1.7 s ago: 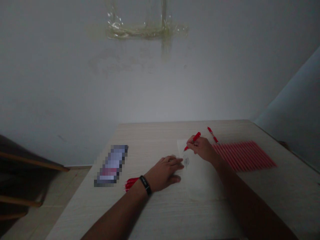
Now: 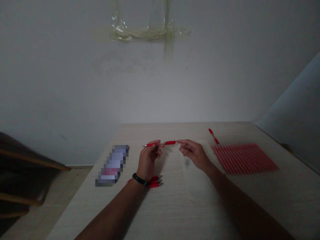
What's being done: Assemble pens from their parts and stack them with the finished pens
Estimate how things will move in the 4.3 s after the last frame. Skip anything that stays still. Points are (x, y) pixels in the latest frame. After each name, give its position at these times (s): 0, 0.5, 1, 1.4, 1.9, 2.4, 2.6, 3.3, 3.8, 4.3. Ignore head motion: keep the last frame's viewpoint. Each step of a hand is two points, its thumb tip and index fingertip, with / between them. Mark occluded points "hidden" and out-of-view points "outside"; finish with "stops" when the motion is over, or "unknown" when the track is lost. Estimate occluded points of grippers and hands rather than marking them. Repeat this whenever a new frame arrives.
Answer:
red retractable pen: (160, 144) (160, 144) (160, 144) (160, 144) (160, 144) (169, 148) (172, 145) (172, 149) (168, 151) (215, 130)
left hand: (155, 145)/(159, 142) (155, 145)/(159, 142) (156, 145)/(160, 143) (156, 145)/(160, 142) (157, 145)/(160, 142) (164, 148)/(167, 145) (161, 147)/(163, 145) (174, 156)/(173, 158) (175, 157)/(173, 160) (175, 159)/(175, 154)
right hand: (182, 149)/(178, 142) (181, 150)/(176, 143) (181, 151)/(176, 144) (181, 150)/(176, 143) (181, 151)/(177, 147) (180, 151)/(180, 149) (184, 147)/(184, 146) (178, 154)/(178, 151) (175, 159)/(175, 158) (216, 135)/(216, 137)

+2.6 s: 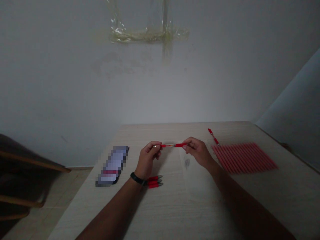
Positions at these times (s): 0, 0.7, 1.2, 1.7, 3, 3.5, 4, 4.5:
red retractable pen: (170, 145) (170, 148) (167, 151) (214, 130) (218, 138) stops
left hand: (161, 147)/(162, 145) (174, 156)/(172, 158) (175, 157)/(173, 160) (174, 159)/(174, 155) (173, 158)/(175, 155) (170, 156)/(171, 154) (164, 162)/(164, 162) (158, 167)/(159, 166)
right hand: (183, 147)/(183, 146) (177, 154)/(178, 151) (175, 159)/(175, 158) (215, 135)/(216, 137) (218, 140)/(222, 143) (212, 136)/(214, 139) (179, 166)/(180, 166) (179, 165)/(181, 165)

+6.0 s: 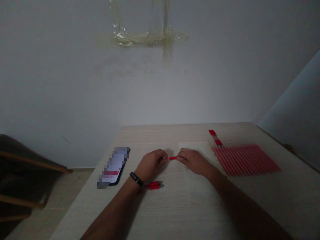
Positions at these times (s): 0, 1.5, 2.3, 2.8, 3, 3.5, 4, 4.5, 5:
left hand: (167, 160)/(167, 160) (164, 158)/(166, 159) (163, 158)/(164, 159) (163, 159)/(164, 160) (163, 159)/(164, 160) (161, 158)/(162, 158) (160, 156)/(160, 157) (161, 157)/(161, 158) (164, 160)/(165, 160)
right hand: (177, 158)/(179, 161) (177, 155)/(178, 158) (180, 159)/(180, 160) (180, 158)/(179, 157) (178, 157)/(178, 158) (183, 154)/(182, 156) (177, 161)/(178, 162) (177, 162)/(178, 162) (177, 159)/(176, 155)

